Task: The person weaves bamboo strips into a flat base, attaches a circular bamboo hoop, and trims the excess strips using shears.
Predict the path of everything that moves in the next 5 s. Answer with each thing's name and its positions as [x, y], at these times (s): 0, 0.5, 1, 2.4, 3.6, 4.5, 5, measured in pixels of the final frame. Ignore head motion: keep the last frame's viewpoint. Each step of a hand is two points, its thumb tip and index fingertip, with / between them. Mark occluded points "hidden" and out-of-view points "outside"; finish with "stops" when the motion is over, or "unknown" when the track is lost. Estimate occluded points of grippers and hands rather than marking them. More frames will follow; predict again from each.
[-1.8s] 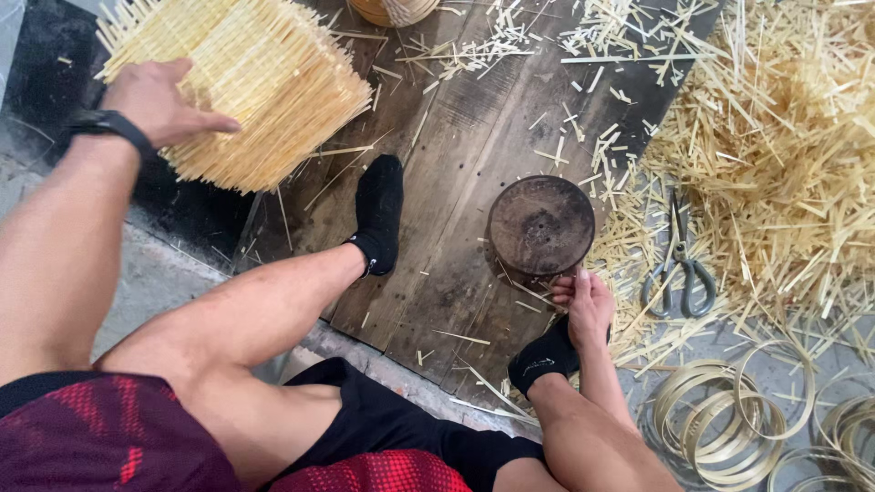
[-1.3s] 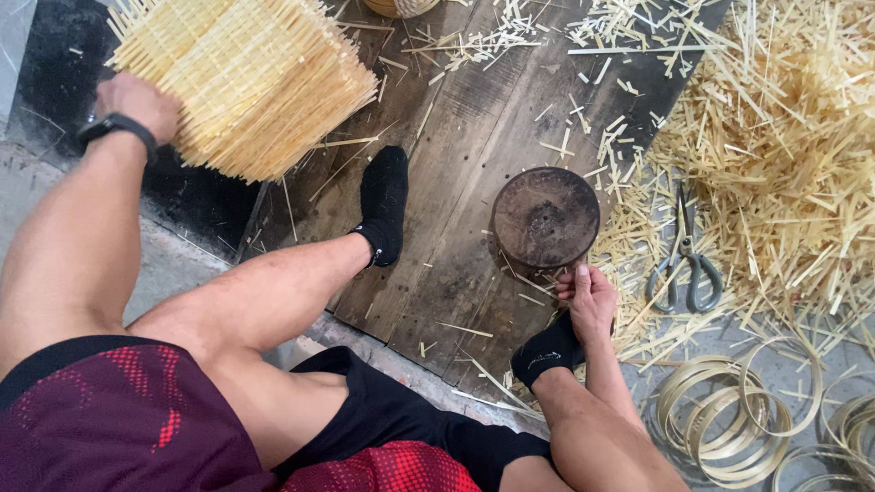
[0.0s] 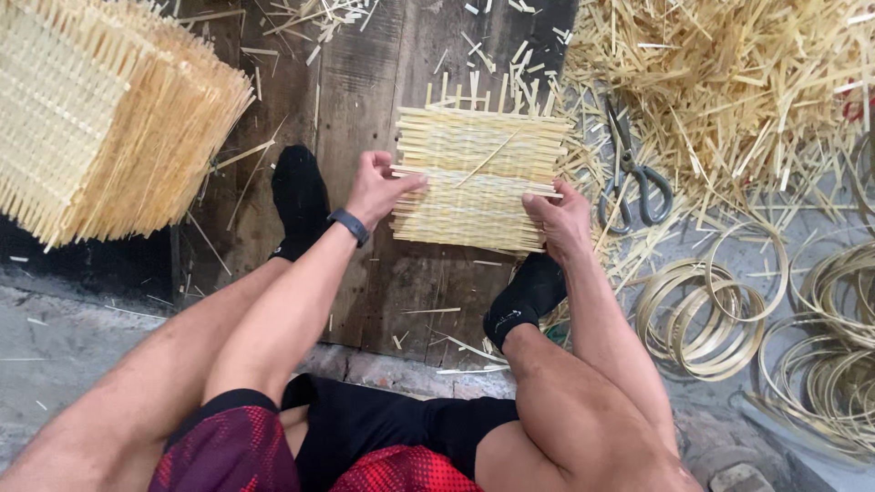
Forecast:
bamboo hoop: [746, 272] [746, 272] [746, 272] [573, 299] [537, 226] [478, 182] [475, 174]
left hand: [418, 179]/[391, 160] [411, 174]/[388, 151] [459, 235]/[456, 234] [535, 182]/[547, 211] [456, 150]/[455, 182] [426, 163]/[421, 149] [422, 159]/[418, 148]
right hand: [525, 197]/[533, 182] [523, 196]/[531, 189] [524, 197]/[531, 189] [550, 222]/[559, 211] [652, 212]/[606, 218] [537, 182]/[544, 169] [535, 169]/[542, 164]

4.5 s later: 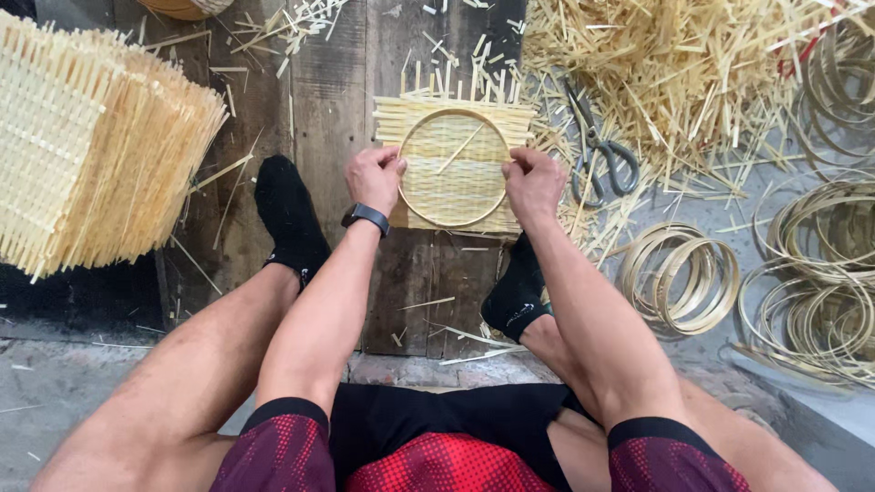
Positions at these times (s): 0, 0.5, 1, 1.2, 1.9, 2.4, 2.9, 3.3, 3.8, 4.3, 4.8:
round dark wooden mold: hidden hidden hidden hidden hidden hidden hidden [458, 235] [458, 235] [457, 140] [435, 161]
woven bamboo mat: [454, 164] [454, 164] [454, 164] [454, 164] [465, 154] [469, 157] [468, 155] [455, 174] [461, 177] [495, 117] [468, 117]
bamboo hoop: [454, 168] [450, 162] [454, 164] [457, 167] [465, 166] [466, 163] [465, 159] [455, 165] [462, 174] [469, 149] [448, 157]
metal shears: [593, 144] [593, 144] [593, 144] [593, 144] [593, 144] [593, 144] [593, 144] [593, 144] [593, 144] [593, 144] [577, 169]
left hand: [402, 161]/[395, 148] [397, 160]/[392, 150] [399, 163]/[391, 155] [402, 161]/[395, 159] [441, 126]/[440, 114] [459, 124]/[460, 116] [458, 116]/[459, 108] [454, 110]/[451, 114] [454, 115]/[451, 118] [455, 194]/[469, 179] [484, 171]/[444, 119]
right hand: [508, 166]/[513, 154] [505, 154]/[510, 149] [508, 151]/[514, 149] [508, 153]/[515, 152] [428, 231]/[440, 167] [430, 216]/[432, 173] [432, 211]/[430, 163] [467, 115]/[467, 113] [503, 100]/[500, 113] [665, 205]/[670, 198] [577, 210]/[595, 190]

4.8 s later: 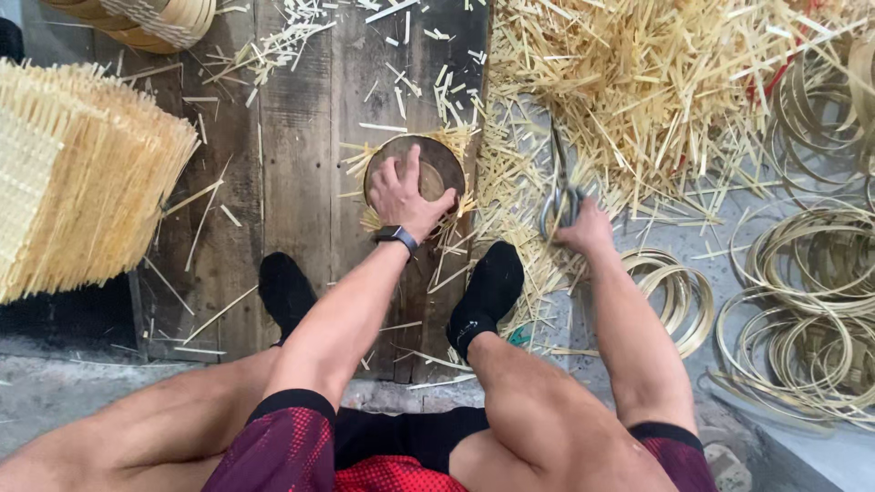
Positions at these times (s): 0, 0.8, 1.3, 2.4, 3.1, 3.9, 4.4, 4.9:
round dark wooden mold: [416, 178] [446, 196] [443, 201] [433, 193] [438, 194] stops
woven bamboo mat: [440, 137] [425, 148] [425, 147] [425, 144] [385, 170] [424, 138] [444, 138] [475, 151]
bamboo hoop: [416, 180] [444, 193] [443, 197] [435, 188] [441, 189] stops
metal shears: [562, 184] [506, 187] [509, 181] [511, 183] [508, 176] [516, 185] stops
left hand: [457, 192]/[414, 140] [459, 228]/[451, 164] [438, 233]/[463, 174] [450, 222]/[447, 162] [459, 223]/[450, 161] [471, 223]/[456, 164] [464, 232]/[464, 170] [464, 236]/[476, 183]
right hand: [565, 225]/[585, 205] [514, 210]/[541, 187] [518, 194]/[549, 188] [537, 200]/[552, 195] [519, 199]/[543, 180] [524, 211]/[551, 186] [528, 198]/[553, 182] [525, 204]/[548, 181]

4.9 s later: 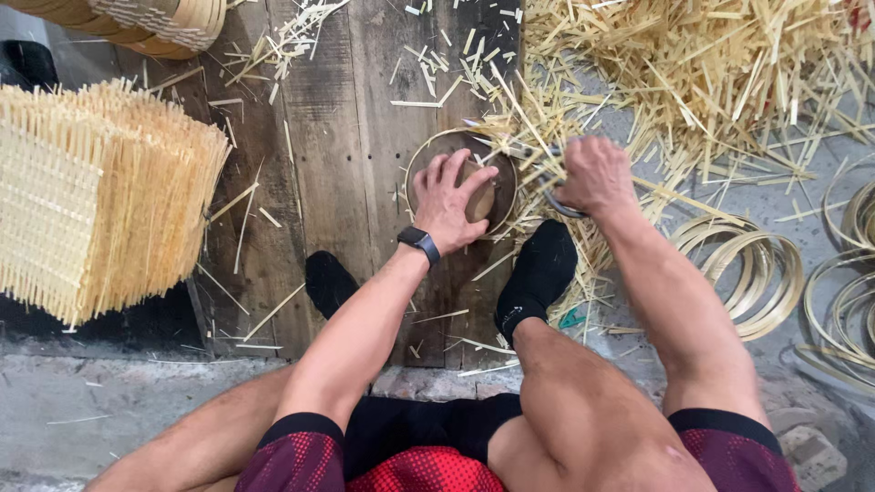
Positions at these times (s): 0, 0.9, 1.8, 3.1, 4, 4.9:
round dark wooden mold: [463, 183] [466, 189] [466, 195] [462, 180] [485, 158] [522, 199]
woven bamboo mat: [492, 133] hidden hidden hidden [477, 132] [403, 134]
bamboo hoop: [463, 183] [466, 189] [464, 193] [463, 180] [477, 139] [403, 137]
metal shears: [544, 167] [553, 162] [616, 124] stops
left hand: [486, 226]/[495, 169] [457, 238]/[496, 190] [479, 133]/[476, 132] [440, 216]/[444, 211] [440, 166]/[443, 139] [449, 168]/[446, 142]
right hand: [554, 182]/[579, 156] [576, 175]/[589, 168] [512, 183]/[518, 183] [497, 213]/[491, 214] [468, 189]/[507, 153] [553, 223]/[537, 211]

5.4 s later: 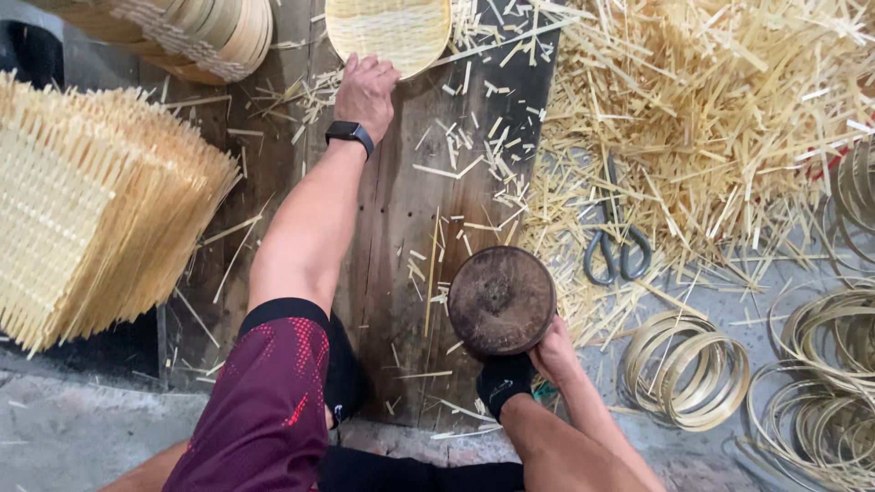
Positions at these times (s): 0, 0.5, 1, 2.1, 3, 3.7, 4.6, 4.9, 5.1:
round dark wooden mold: [502, 301] [491, 250] [463, 236] [463, 236] [463, 236] hidden hidden hidden hidden
woven bamboo mat: [388, 25] [396, 64] stops
bamboo hoop: [388, 25] [396, 66] stops
woven bamboo mat: [48, 212] [48, 212] outside [11, 262] outside [444, 250] [459, 244] [465, 243] [468, 244]
left hand: [383, 83]/[397, 73] [328, 162]/[312, 98] [109, 223]/[52, 193] [144, 293]/[73, 233] outside [394, 239]/[381, 210] [462, 236]/[519, 209] [475, 232]/[516, 211] [498, 214]/[523, 207]
right hand: [527, 319]/[518, 305] [509, 280]/[508, 268] [483, 290]/[474, 298] [498, 281]/[490, 279] [507, 287]/[499, 283] [499, 255]/[507, 251] [492, 290]/[508, 274] stops

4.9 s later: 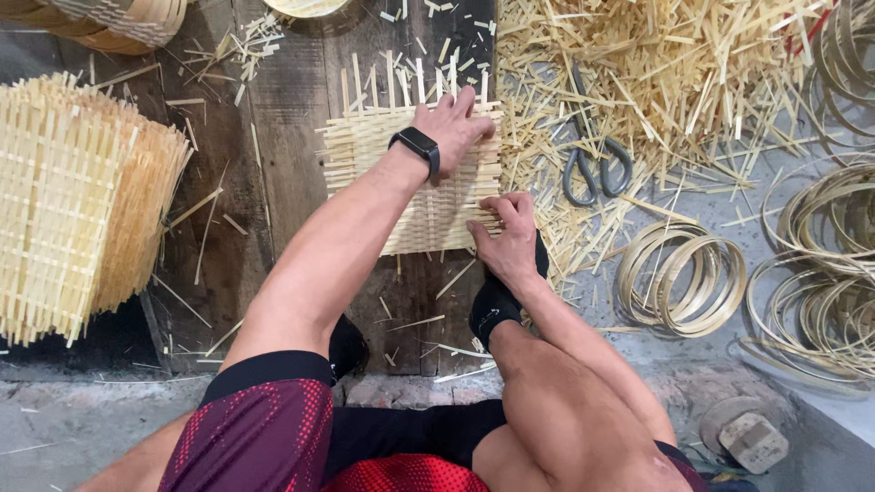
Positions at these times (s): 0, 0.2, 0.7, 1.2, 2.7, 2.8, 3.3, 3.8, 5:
woven bamboo mat: [413, 174] [416, 173] [414, 184] [416, 188] [424, 186] [426, 187] [441, 192] stops
bamboo hoop: hidden hidden hidden hidden hidden hidden [684, 287] [716, 325] [459, 297]
left hand: [442, 168]/[483, 138] [463, 143]/[488, 132] [429, 179]/[444, 130] [370, 196]/[362, 184] [422, 250]/[420, 251] [420, 250]/[418, 248] [451, 276]/[445, 266] [561, 296]/[564, 264] [389, 184]/[408, 221]
right hand: [471, 225]/[485, 205] [467, 227]/[485, 205] [483, 195]/[517, 173] [485, 184]/[492, 172] [483, 187]/[496, 170] [492, 191]/[510, 173] [665, 285]/[674, 285] [688, 289]/[686, 288] [435, 238]/[446, 200]

